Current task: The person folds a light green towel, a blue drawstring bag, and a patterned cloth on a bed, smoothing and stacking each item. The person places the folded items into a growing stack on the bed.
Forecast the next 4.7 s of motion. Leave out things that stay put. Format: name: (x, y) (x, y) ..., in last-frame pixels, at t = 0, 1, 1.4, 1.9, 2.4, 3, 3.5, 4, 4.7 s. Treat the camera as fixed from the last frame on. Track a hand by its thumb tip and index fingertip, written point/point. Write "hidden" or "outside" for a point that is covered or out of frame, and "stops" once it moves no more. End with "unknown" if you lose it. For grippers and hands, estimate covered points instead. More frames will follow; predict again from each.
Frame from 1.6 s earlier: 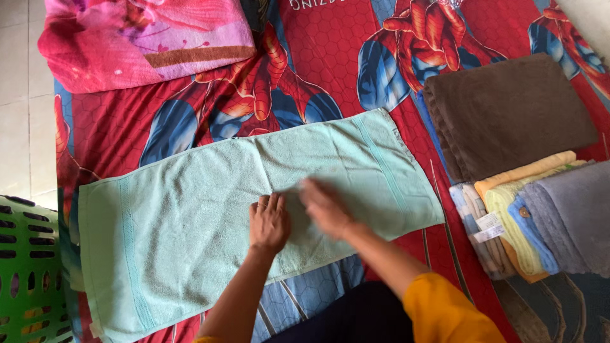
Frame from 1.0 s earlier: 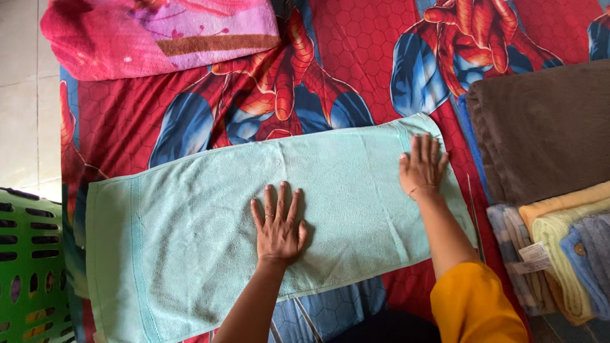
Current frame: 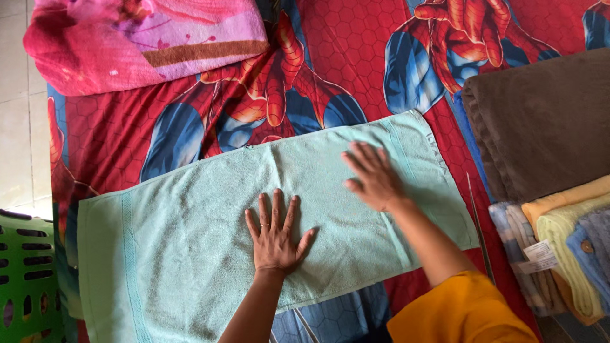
light green towel: (276, 226) (276, 226) (276, 226) (288, 229) (266, 271) (206, 334) outside outside outside
left hand: (313, 231)/(293, 196) (293, 253)/(271, 220) (158, 307)/(126, 292) (135, 326)/(118, 327) (161, 342)/(156, 330) outside outside outside outside
right hand: (345, 182)/(345, 153) (428, 219)/(448, 197) (453, 240)/(467, 224) (469, 243)/(473, 253) (358, 252)/(357, 247) outside outside outside outside

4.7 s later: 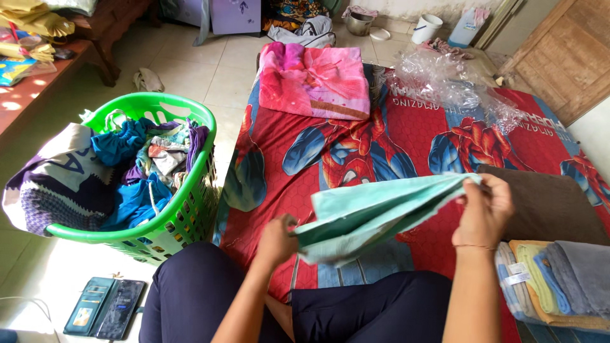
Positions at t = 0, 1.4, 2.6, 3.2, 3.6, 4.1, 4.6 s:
light green towel: (376, 215) (347, 194) (334, 208) stops
left hand: (291, 234)/(294, 223) (288, 123)/(289, 122) (274, 251)/(275, 251) (301, 256)/(306, 249) (300, 255)/(301, 253) (327, 232)/(325, 215) (309, 220)/(301, 201)
right hand: (468, 180)/(476, 173) (439, 168)/(444, 161) (397, 255)/(397, 259) (368, 255)/(369, 247) (369, 260)/(368, 256) (327, 235)/(329, 215) (346, 223)/(357, 209)

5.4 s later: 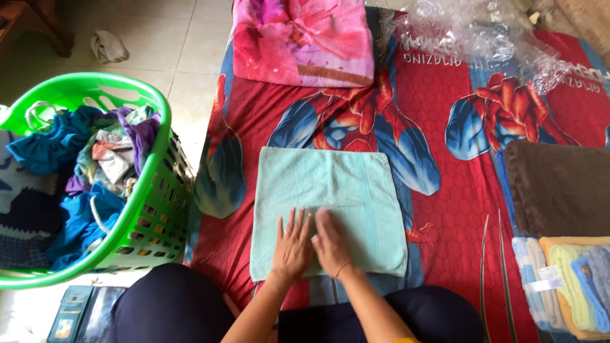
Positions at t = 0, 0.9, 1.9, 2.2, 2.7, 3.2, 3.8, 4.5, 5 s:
left hand: (313, 239)/(305, 212) (282, 221)/(253, 204) (284, 196)/(265, 180) (343, 163)/(328, 152) (331, 129)/(323, 126) (332, 185)/(324, 163) (291, 160)/(278, 140) (335, 229)/(328, 200) (283, 248)/(268, 223)
right hand: (315, 236)/(320, 213) (341, 212)/(353, 192) (359, 198)/(375, 183) (338, 171)/(341, 178) (365, 177)/(375, 160) (332, 188)/(331, 169) (375, 169)/(389, 153) (355, 217)/(370, 201) (372, 227)/(398, 221)

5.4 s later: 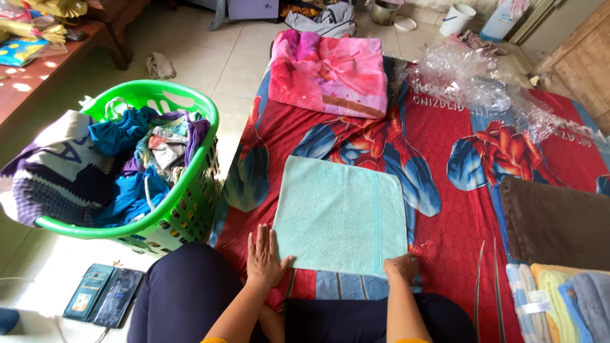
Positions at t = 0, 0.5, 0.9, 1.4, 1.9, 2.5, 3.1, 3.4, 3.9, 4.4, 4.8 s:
light green towel: (340, 216) (343, 212) (325, 208) (313, 209) (316, 211) (314, 210) stops
left hand: (293, 256)/(270, 229) (276, 256)/(263, 234) (286, 221)/(294, 217) (288, 218)/(295, 218) (311, 185)/(311, 177) (294, 174)/(289, 161) (322, 218)/(324, 198) (308, 213)/(303, 192) (287, 242)/(277, 238) (280, 241)/(273, 242) (304, 244)/(308, 230)
right hand: (390, 260)/(412, 252) (404, 260)/(405, 263) (351, 219)/(359, 212) (294, 251)/(293, 242) (290, 257)/(293, 250) (285, 255)/(288, 248) (320, 212)/(328, 194) (312, 230)/(330, 209) (309, 251)/(324, 227) (319, 256)/(343, 240) (331, 233)/(323, 218)

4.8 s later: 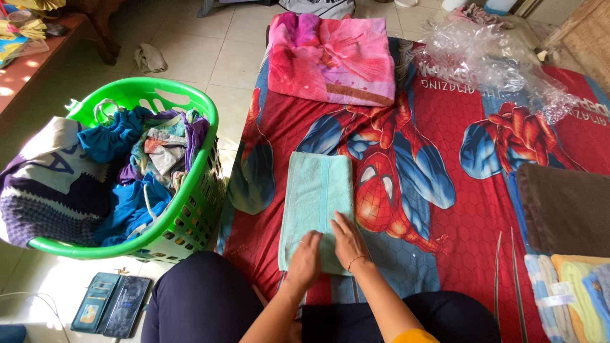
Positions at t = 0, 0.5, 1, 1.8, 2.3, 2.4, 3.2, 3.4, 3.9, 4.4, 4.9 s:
left hand: (315, 249)/(318, 233) (318, 242)/(302, 220) (331, 237)/(318, 215) (332, 231)/(313, 208) (333, 233)/(309, 209) (333, 232)/(309, 209) (318, 230)/(308, 210) (319, 231)/(307, 210) (349, 221)/(345, 195) (362, 171)/(351, 151) (337, 231)/(332, 207)
right hand: (341, 234)/(333, 219) (320, 231)/(334, 209) (299, 271)/(291, 248) (314, 181)/(326, 160) (306, 216)/(296, 193) (303, 219)/(292, 197) (318, 211)/(337, 192) (319, 245)/(329, 220) (313, 276)/(326, 242) (316, 277)/(325, 242) (311, 277)/(326, 239)

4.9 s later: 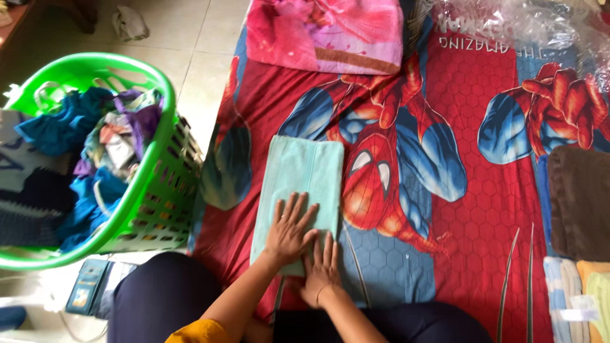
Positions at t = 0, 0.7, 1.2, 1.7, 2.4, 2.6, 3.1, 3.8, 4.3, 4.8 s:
light green towel: (299, 204) (299, 204) (296, 229) (309, 235) (305, 228) (302, 228) stops
left hand: (317, 231)/(313, 204) (282, 274)/(285, 241) (269, 284)/(275, 282) (270, 210)/(279, 213) (272, 212)/(268, 207) (268, 226)/(255, 222) (272, 237)/(261, 223) (298, 239)/(292, 211) (300, 237)/(283, 204) (295, 230)/(275, 201)
right hand: (286, 281)/(306, 238) (329, 260)/(336, 235) (340, 294)/(340, 281) (360, 232)/(357, 228) (337, 222)/(339, 208) (334, 224)/(342, 210) (333, 229)/(339, 210) (279, 247)/(294, 210) (292, 236)/(311, 207) (319, 222)/(338, 198)

